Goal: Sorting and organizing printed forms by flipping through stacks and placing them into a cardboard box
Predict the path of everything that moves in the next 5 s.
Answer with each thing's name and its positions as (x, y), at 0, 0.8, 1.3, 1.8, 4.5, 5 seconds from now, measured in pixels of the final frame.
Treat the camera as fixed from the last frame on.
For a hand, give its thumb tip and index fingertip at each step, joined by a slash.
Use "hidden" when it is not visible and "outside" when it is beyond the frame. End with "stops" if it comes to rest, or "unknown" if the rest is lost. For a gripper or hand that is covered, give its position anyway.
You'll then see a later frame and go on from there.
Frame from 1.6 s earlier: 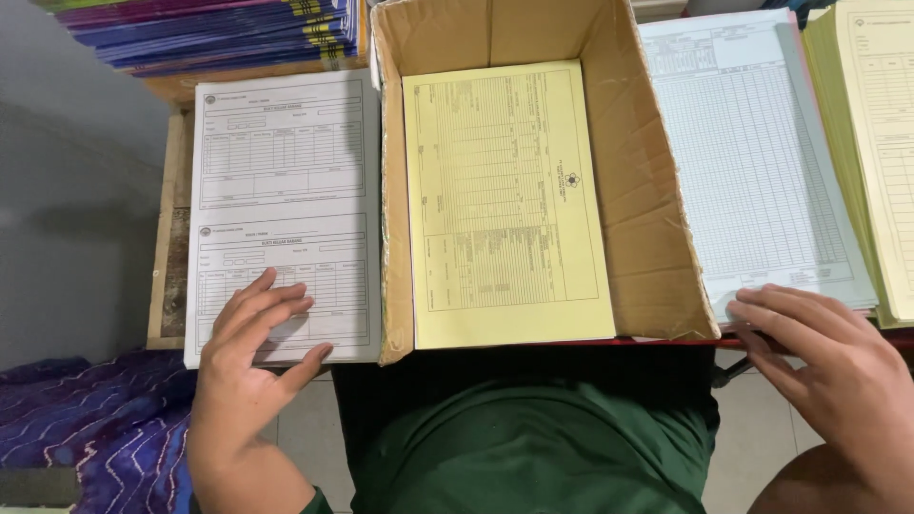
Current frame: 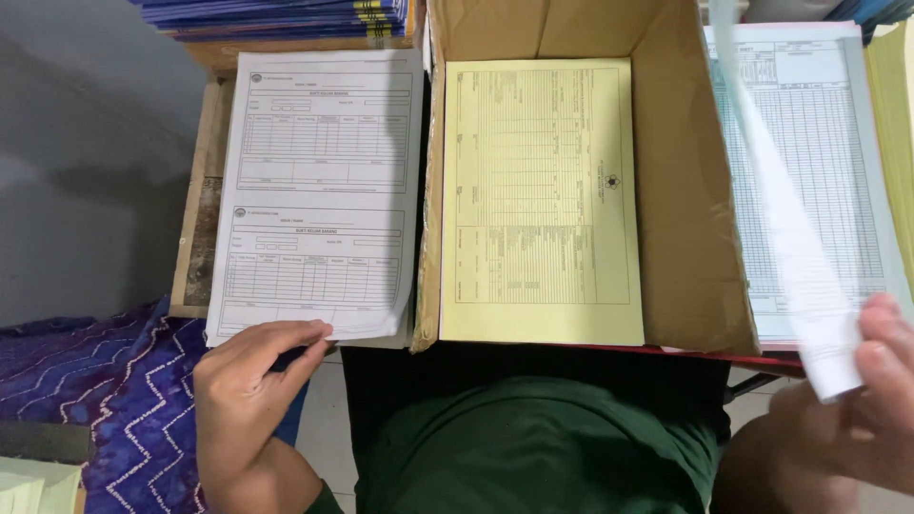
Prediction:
pale blue grid sheet: (783, 214) (512, 181) (503, 178) hidden hidden hidden
white two-part form: (317, 193) (283, 184) (191, 173) (523, 174) (509, 180) (509, 180)
left hand: (328, 339)/(324, 329) (250, 315)/(240, 316) (100, 369)/(87, 374) (556, 409)/(577, 398) (312, 467)/(391, 475) (333, 297)/(317, 262)
right hand: (827, 376)/(846, 377) (505, 344)/(488, 316) (488, 333)/(488, 320) (519, 369)/(521, 369) unknown

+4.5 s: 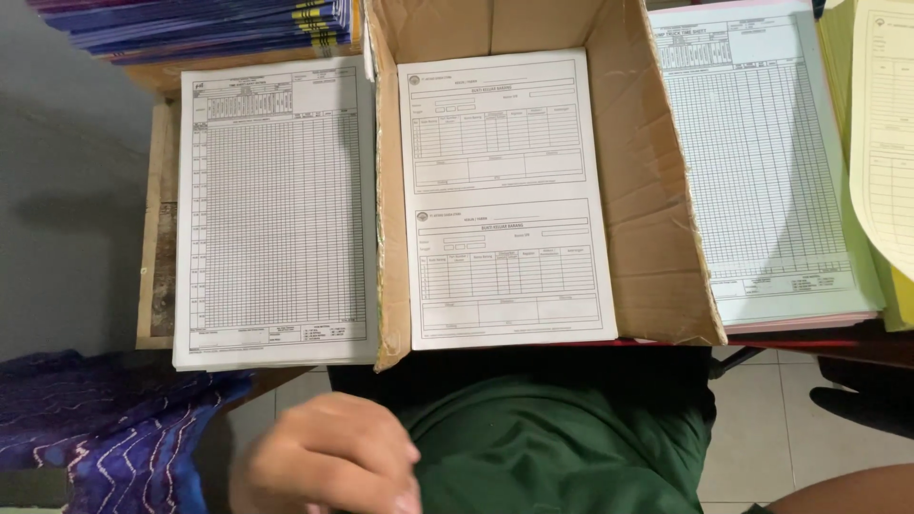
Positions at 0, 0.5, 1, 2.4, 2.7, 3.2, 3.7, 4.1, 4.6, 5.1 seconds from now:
yellow printed form: hidden (802, 131) (508, 203) (506, 192) stops
pale blue grid sheet: (757, 160) (757, 160) (757, 160) (757, 160) (757, 160) (757, 160) (757, 160) (796, 154) (792, 155) (885, 169)
left hand: (327, 513)/(405, 507) (329, 321)/(311, 286) (329, 326)/(309, 285) (331, 335)/(310, 292) stops

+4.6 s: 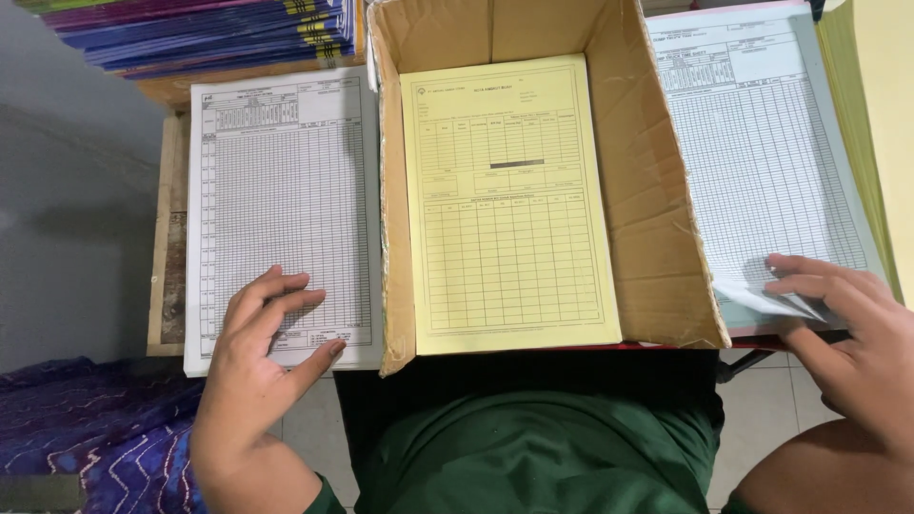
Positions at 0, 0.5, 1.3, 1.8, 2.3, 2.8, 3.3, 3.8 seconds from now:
pale blue grid sheet: (757, 163) (831, 175) (465, 202) (358, 211) (258, 211) (258, 211) (258, 211) hidden
white grid sheet: (284, 217) (284, 217) (284, 217) (284, 217) (132, 223) (112, 216) (255, 197) (352, 204)
left hand: (337, 343)/(324, 298) (334, 343)/(321, 300) (314, 357)/(288, 318) (223, 392)/(216, 351) (111, 388)/(106, 370) outside (185, 386)/(197, 373) (315, 365)/(336, 346)
right hand: (786, 312)/(778, 281) (873, 283)/(891, 264) (483, 349)/(459, 313) (399, 361)/(382, 326) (323, 361)/(303, 326) (317, 358)/(297, 322) (337, 358)/(331, 323) (380, 338)/(382, 348)

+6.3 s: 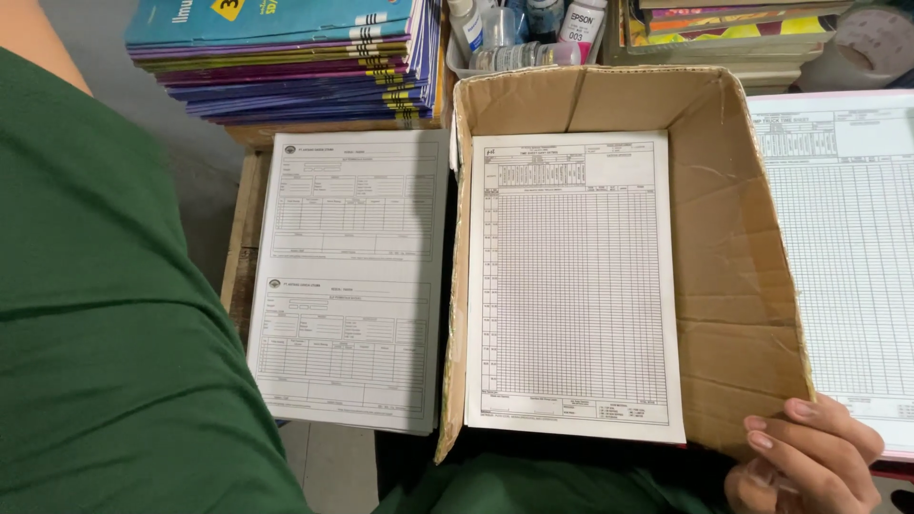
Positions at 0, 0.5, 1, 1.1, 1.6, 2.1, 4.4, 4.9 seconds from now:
cardboard box: (620, 260) (622, 260) (621, 260) (618, 262) (610, 268) stops
right hand: (769, 446)/(757, 438) (771, 443)/(754, 436) (777, 464)/(760, 448) (782, 475)/(767, 453) outside (814, 502)/(863, 445) unknown

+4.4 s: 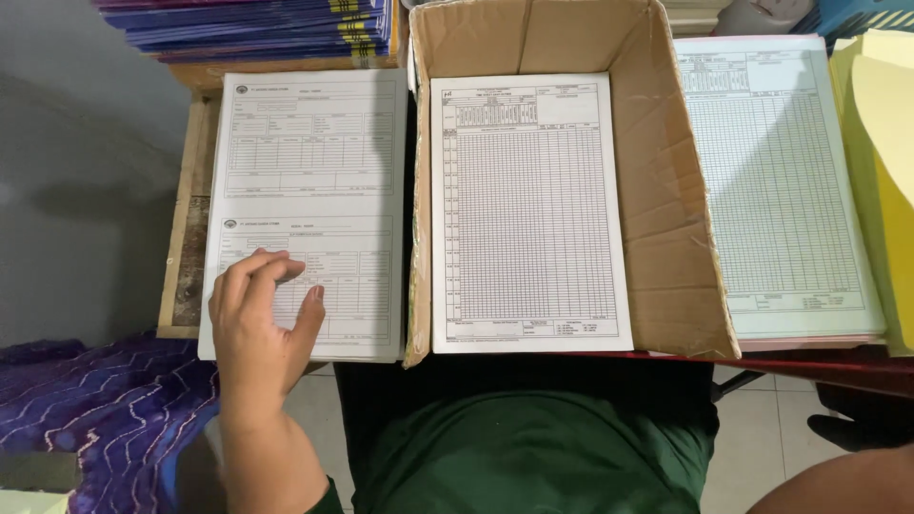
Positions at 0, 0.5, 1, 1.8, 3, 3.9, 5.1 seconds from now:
blank yellow sheet: hidden (637, 175) (527, 209) stops
pale blue grid sheet: (771, 183) (771, 183) (771, 183) (771, 183) (771, 183) (771, 183) (842, 178)
left hand: (320, 287)/(301, 272) (313, 289)/(299, 272) (311, 287)/(297, 270) (314, 286)/(298, 271) (308, 283)/(296, 270) (290, 322)/(289, 330) (315, 361)/(315, 332)

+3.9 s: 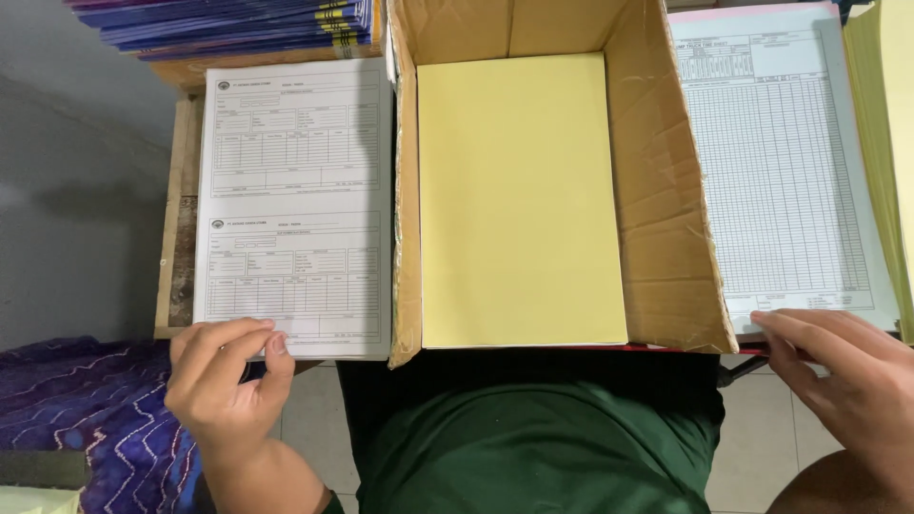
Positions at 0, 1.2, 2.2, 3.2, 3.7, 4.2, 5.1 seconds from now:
cardboard box: (554, 171) (554, 171) (554, 171) (554, 171) (554, 171) (554, 171) (436, 170)
pale blue grid sheet: (771, 168) (854, 178) (491, 210) (338, 56) stops
white two-part form: (293, 206) (297, 205) (283, 208) (359, 172) (409, 181) (412, 203) (417, 221)
left hand: (275, 328)/(276, 336) (305, 366)/(304, 336) (274, 352)/(275, 345) (366, 363)/(380, 352) (420, 353)/(432, 342) (419, 337)/(433, 324) (432, 377)/(438, 314)
right hand: (773, 330)/(760, 313) (876, 339)/(869, 343) (508, 356)/(480, 325) (459, 352)/(452, 328) (501, 455)/(501, 441) (637, 383)/(651, 350) (569, 330)/(563, 307)

